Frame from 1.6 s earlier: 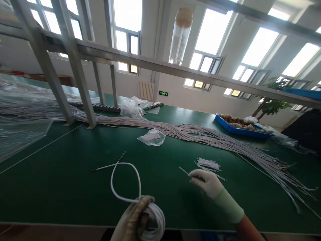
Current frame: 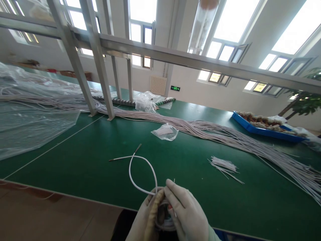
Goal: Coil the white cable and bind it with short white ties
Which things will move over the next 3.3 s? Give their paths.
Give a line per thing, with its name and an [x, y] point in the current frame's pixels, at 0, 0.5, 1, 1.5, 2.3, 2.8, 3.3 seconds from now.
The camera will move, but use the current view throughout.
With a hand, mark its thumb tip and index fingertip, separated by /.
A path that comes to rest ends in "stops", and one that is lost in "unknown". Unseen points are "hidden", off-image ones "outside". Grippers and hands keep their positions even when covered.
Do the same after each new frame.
short white tie: [171, 206] [169, 185] [169, 183] [165, 183] [164, 189] [167, 192] [166, 204]
left hand: [158, 195]/[167, 187] [160, 192]/[165, 191] [160, 205]/[162, 190] [162, 193]/[162, 191] [167, 199]/[164, 195] [166, 203]/[165, 198] unknown
right hand: [170, 208]/[164, 187] [167, 195]/[159, 191] [166, 195]/[159, 189] [168, 195]/[162, 189] [167, 190]/[161, 195] [173, 192]/[167, 192] [168, 205]/[165, 203]

